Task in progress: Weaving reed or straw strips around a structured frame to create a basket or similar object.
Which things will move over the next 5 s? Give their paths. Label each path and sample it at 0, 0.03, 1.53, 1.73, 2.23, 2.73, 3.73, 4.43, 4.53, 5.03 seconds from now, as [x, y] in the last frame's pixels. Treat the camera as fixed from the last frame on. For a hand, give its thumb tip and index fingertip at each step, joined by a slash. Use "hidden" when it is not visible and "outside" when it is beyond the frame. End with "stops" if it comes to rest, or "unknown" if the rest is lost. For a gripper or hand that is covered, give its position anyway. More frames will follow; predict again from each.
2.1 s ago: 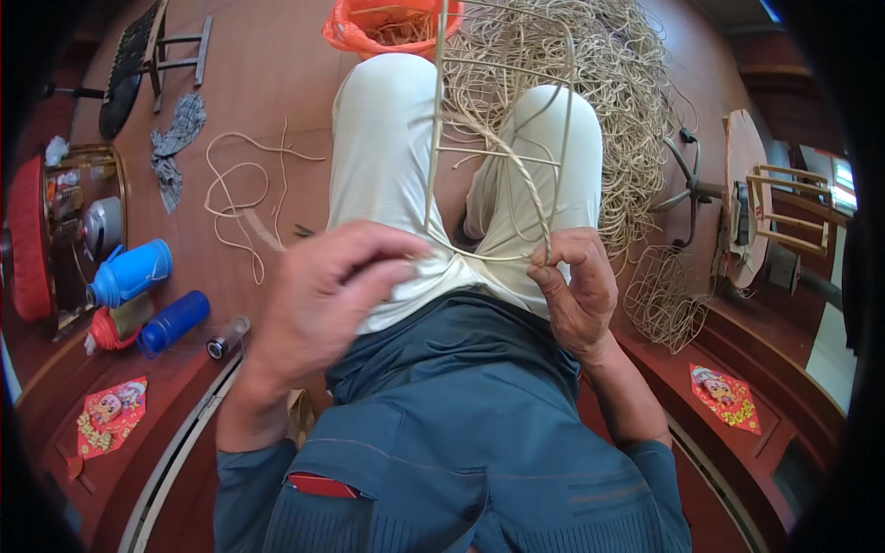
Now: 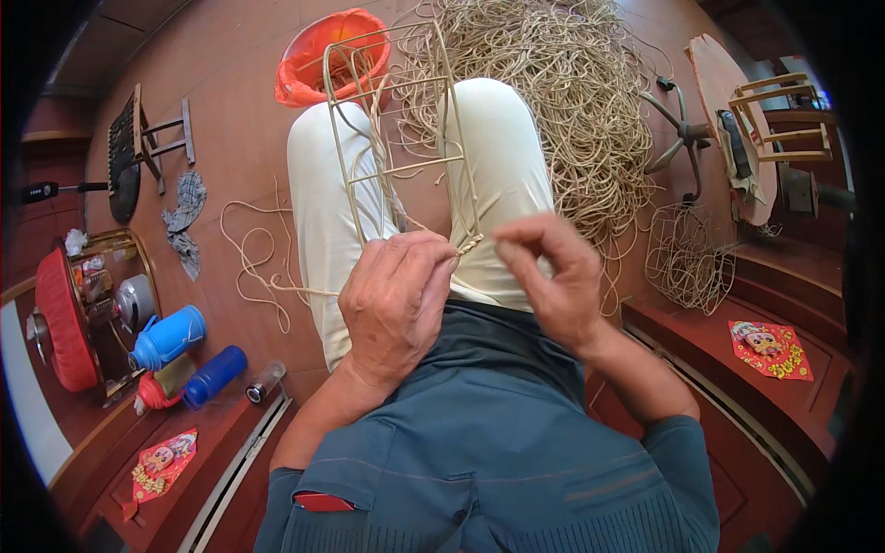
long straw weaving strand: [415, 227] [415, 227] [437, 255] [442, 256] [453, 257] [446, 260] [327, 312] [381, 252] [380, 253] [312, 275]
left hand: [441, 260]/[447, 249] [441, 260]/[446, 250] [444, 267]/[448, 251] [441, 266]/[444, 251] [436, 267]/[446, 245] [445, 311]/[437, 295] [248, 378]/[240, 378] [343, 271]/[341, 262] [367, 270]/[362, 260] [178, 362]/[173, 371]
right hand: [501, 242]/[497, 228] [496, 255]/[490, 238] [439, 302]/[432, 306] [453, 279]/[445, 267] [457, 287]/[456, 296] [461, 282]/[461, 293] [466, 258]/[462, 253] stops

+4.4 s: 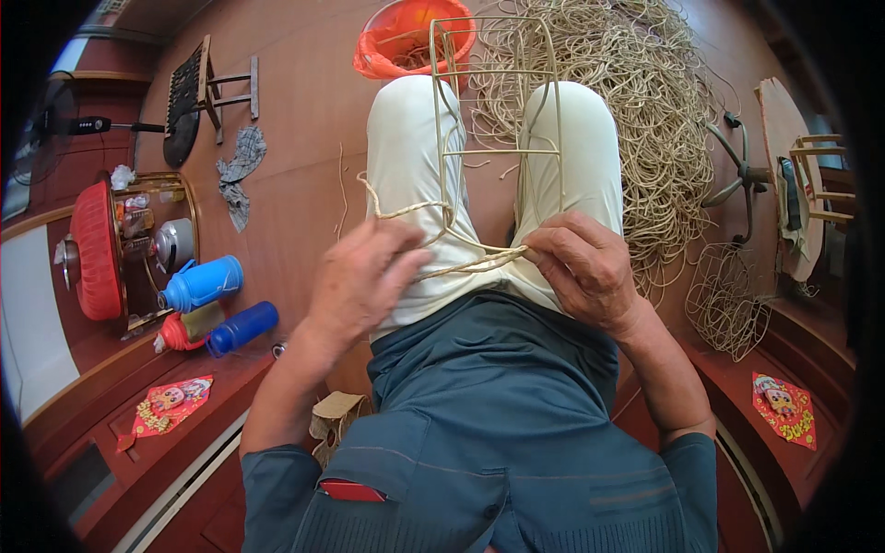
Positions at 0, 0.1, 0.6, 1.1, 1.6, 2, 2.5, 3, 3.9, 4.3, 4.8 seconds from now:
gold wire basket frame: [498, 131] [498, 133] [489, 129] [496, 132] [492, 130] [492, 128] [487, 117] [484, 115] [485, 116] [490, 118] [491, 131]
long straw weaving strand: [436, 235] [435, 236] [366, 245] [485, 249] [448, 268] [511, 247] [519, 242] [509, 247] [523, 238] [524, 232] [524, 155]
left hand: [407, 243]/[405, 234] [431, 247]/[427, 237] [209, 308]/[202, 316] [410, 245]/[410, 231] [315, 230]/[317, 220] [500, 236]/[500, 227] [515, 205]/[499, 194] [515, 205]/[495, 193] [513, 202]/[498, 192] [511, 188]/[500, 177] [507, 43]/[484, 33]
right hand: [536, 252]/[534, 242] [536, 252]/[534, 241] [532, 254]/[533, 247] [536, 254]/[535, 246] [531, 254]/[531, 244] [529, 253]/[532, 236] [556, 251]/[567, 209] [511, 248]/[541, 214] [530, 252]/[556, 212] [530, 241]/[554, 211] [543, 205]/[550, 215]

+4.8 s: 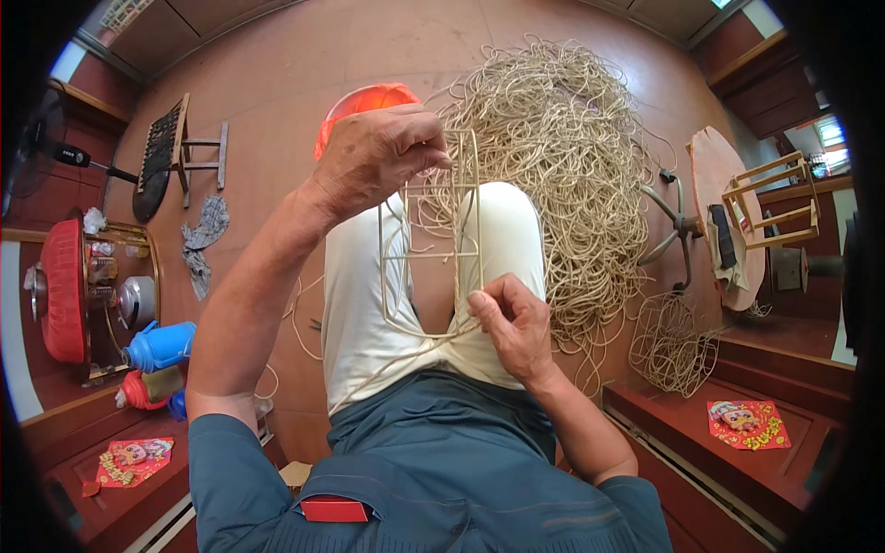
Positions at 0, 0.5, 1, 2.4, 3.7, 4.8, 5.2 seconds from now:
gold wire basket frame: [429, 232] [432, 236] [430, 219] [411, 103] [433, 222] [451, 228] [450, 226]
long straw weaving strand: [455, 256] [460, 226] [458, 210] [461, 141] [472, 214] [491, 211] [481, 201]
left hand: [443, 159]/[425, 149] [452, 128]/[440, 125] [448, 127]/[443, 131] [450, 162]/[447, 154] [466, 132]/[457, 120] [493, 102]/[473, 94] [486, 99]/[468, 92]
right hand: [473, 295]/[480, 302] [475, 315]/[485, 319] [472, 333]/[486, 337] [500, 157]/[502, 143] [470, 308]/[476, 316] [489, 309]/[490, 311] [512, 133]/[519, 126]

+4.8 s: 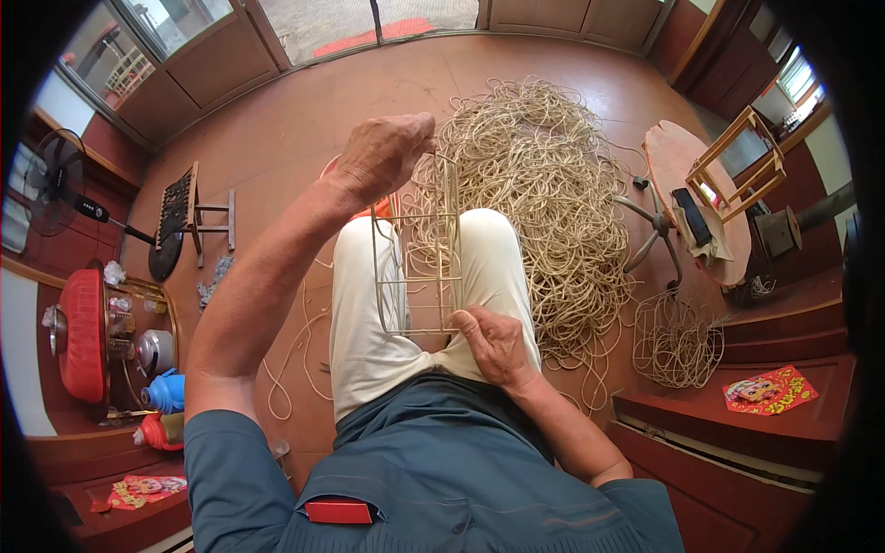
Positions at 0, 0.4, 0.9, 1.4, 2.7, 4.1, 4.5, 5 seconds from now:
long straw weaving strand: [445, 228] [436, 221] [432, 202] [431, 200] [265, 230] [435, 232] [432, 221] [433, 236]
left hand: [433, 143]/[418, 140] [427, 141]/[414, 139] [410, 140]/[407, 141] [414, 170]/[407, 162] [80, 361]/[87, 369] [369, 205]/[368, 184] [412, 186]/[410, 171] [430, 193]/[421, 200]
right hand: [458, 311]/[462, 316] [447, 163]/[454, 156] [430, 152]/[433, 146] [434, 153]/[431, 152] [423, 153]/[433, 159] [431, 154]/[434, 156] [438, 153]/[429, 161] [422, 153]/[424, 162]

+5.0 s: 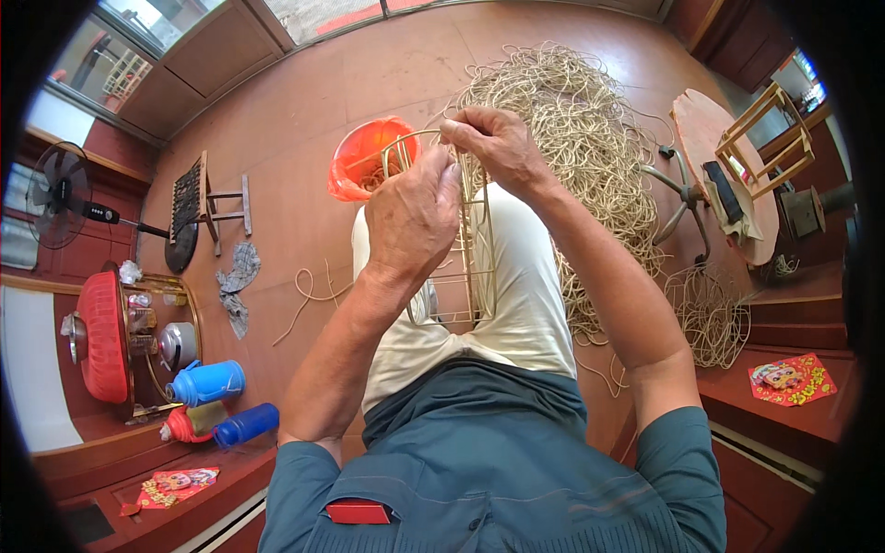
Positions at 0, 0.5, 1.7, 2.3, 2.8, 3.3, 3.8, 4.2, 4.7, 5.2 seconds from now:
gold wire basket frame: [442, 232] [437, 226] [439, 231] [441, 230] [441, 230] [443, 231] [443, 228] [441, 228] [438, 211] [436, 191]
long straw weaving strand: [462, 214] [465, 232] [464, 235] [466, 232] [467, 234] [470, 234] [468, 231] [468, 231] [460, 202] [455, 140]
left hand: [457, 168]/[447, 176] [449, 325]/[459, 307] [457, 352]/[467, 329] [457, 352]/[468, 328] [459, 351]/[469, 329] [457, 349]/[469, 328] [459, 350]/[466, 336] [459, 348]/[467, 332] [451, 305]/[461, 285] [447, 183]/[446, 172]
right hand: [445, 125]/[447, 134] [503, 226]/[506, 211] [477, 254]/[449, 261] [479, 261]/[450, 264] [483, 287]/[470, 285] [482, 298]/[478, 293] [470, 325]/[485, 303] [478, 323]/[487, 304] [481, 253]/[491, 261] [472, 109]/[464, 139]

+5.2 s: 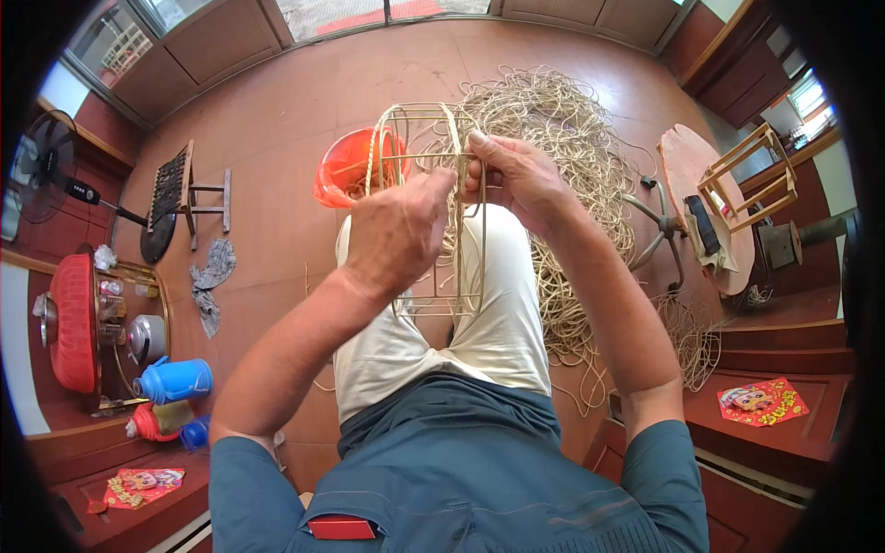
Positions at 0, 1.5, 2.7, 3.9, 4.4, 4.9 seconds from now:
gold wire basket frame: [431, 207] [429, 213] [438, 212] [437, 226] stops
long straw weaving strand: [456, 159] [455, 217] [458, 217] [437, 292] [323, 314] [399, 293]
left hand: [444, 200]/[445, 189] [437, 326]/[449, 296] [436, 301]/[451, 274] [400, 312]/[400, 301] [168, 332]/[163, 333] [314, 311]/[325, 286]
right hand: [476, 130]/[464, 158] [450, 290]/[457, 283] [456, 257]/[479, 227] [459, 284]/[471, 249] [458, 273]/[470, 239] [457, 270]/[467, 237]

